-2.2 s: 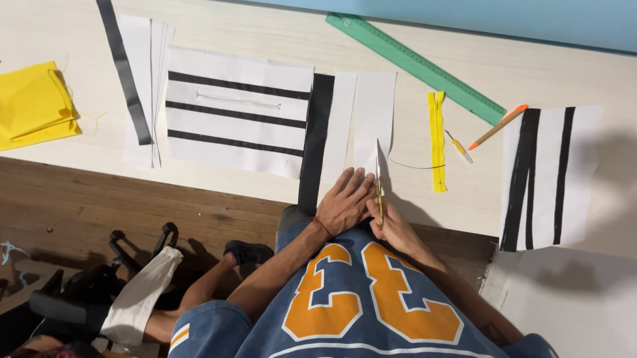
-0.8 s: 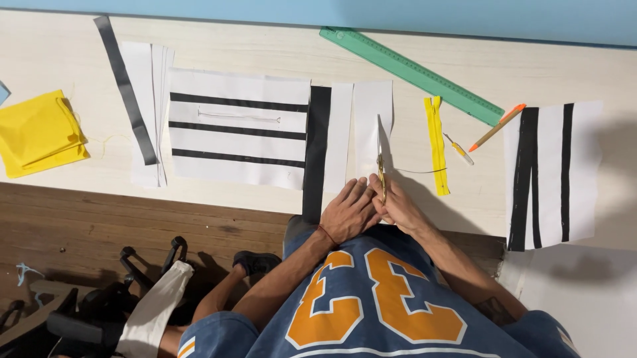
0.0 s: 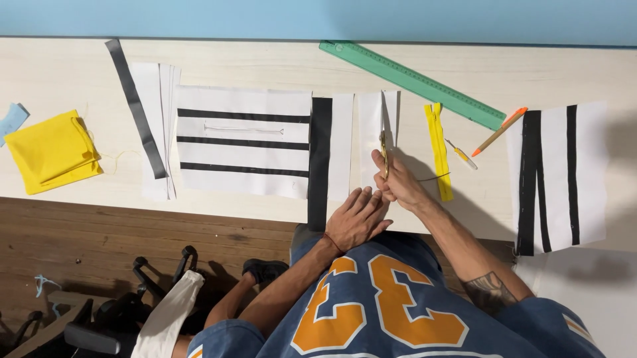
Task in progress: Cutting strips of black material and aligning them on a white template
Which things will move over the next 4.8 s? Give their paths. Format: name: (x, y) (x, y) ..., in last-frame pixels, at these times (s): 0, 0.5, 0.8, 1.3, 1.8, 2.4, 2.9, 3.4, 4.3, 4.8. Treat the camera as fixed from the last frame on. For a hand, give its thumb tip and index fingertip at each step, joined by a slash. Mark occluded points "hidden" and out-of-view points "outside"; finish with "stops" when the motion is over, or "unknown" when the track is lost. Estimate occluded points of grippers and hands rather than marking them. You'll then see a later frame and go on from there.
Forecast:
gold-handled scissors: (383, 141) (386, 122) (473, 124) (450, 181) (452, 190) stops
white fabric strip: (370, 137) (371, 143) (377, 136) (377, 136) (377, 136) (369, 154) (331, 160) (356, 169) stops
narrow white fabric offcut: (392, 119) (392, 119) (392, 119) (413, 143) (550, 184) (583, 157) (606, 138) stops
wide black strip: (320, 162) (320, 162) (320, 162) (320, 162) (320, 162) (320, 162) (316, 158) (323, 170) (355, 135) (335, 127)
left hand: (393, 221)/(386, 202) (393, 222)/(389, 200) (389, 206)/(388, 183) (400, 152)/(399, 148) (402, 198)/(396, 181) (375, 205)/(375, 202) (327, 219)/(331, 211) (322, 228)/(326, 215) (355, 121)/(354, 94) (367, 188)/(370, 154)
right hand: (375, 151)/(371, 165) (379, 134)/(377, 148) (447, 152)/(448, 155) (445, 212)/(454, 194) (535, 175)/(540, 160) (371, 125)/(370, 90) (342, 133)/(341, 86) (344, 189)/(335, 143) (376, 181)/(399, 182) (457, 167)/(464, 157)

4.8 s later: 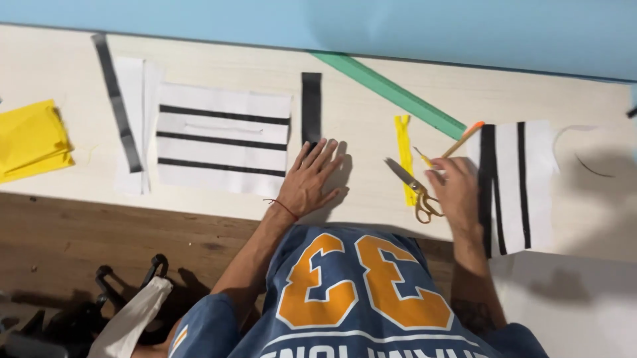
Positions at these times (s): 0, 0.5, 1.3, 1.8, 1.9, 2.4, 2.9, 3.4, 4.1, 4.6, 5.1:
narrow white fabric offcut: (560, 139) (567, 134) outside outside outside outside hidden hidden hidden hidden hidden
white panel with two black stripes: (510, 187) (510, 187) (510, 187) (530, 184) (544, 187) (532, 174) (391, 166) (217, 187) (106, 143) (95, 141) (93, 141)
glossy black strip: (486, 189) (486, 189) (486, 189) (497, 167) (506, 169) (480, 136) (366, 161) (162, 190) (39, 132) (20, 138) (9, 139)
left hand: (342, 190)/(344, 156) (416, 205)/(423, 191) (418, 212)/(423, 196) (487, 212)/(505, 179) (505, 201)/(505, 157) (498, 157)/(487, 137) (369, 160)/(354, 121) (178, 193)/(175, 191) (81, 145)/(86, 147) (58, 139)/(53, 130) (42, 161)/(47, 146)
right hand: (425, 172)/(431, 163) (567, 147)/(581, 109) (507, 178)/(560, 161) (538, 182)/(548, 173) (538, 189)/(556, 173) (537, 181)/(551, 154) (415, 166)/(410, 131) (239, 179)/(231, 156) (120, 135)/(132, 110) (126, 131)/(136, 101) (114, 130)/(129, 93)

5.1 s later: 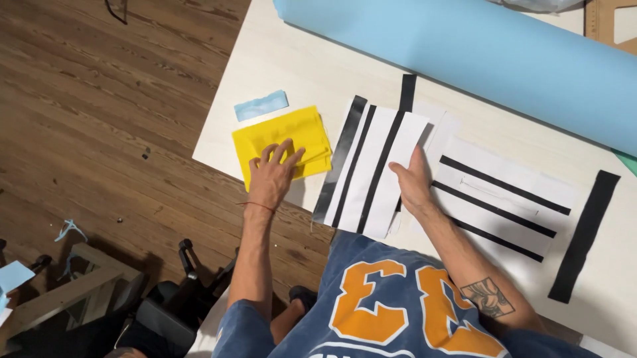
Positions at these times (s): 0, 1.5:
left hand: (293, 165)/(302, 151) (277, 147)/(268, 142)
right hand: (387, 164)/(412, 134) (464, 162)/(465, 146)

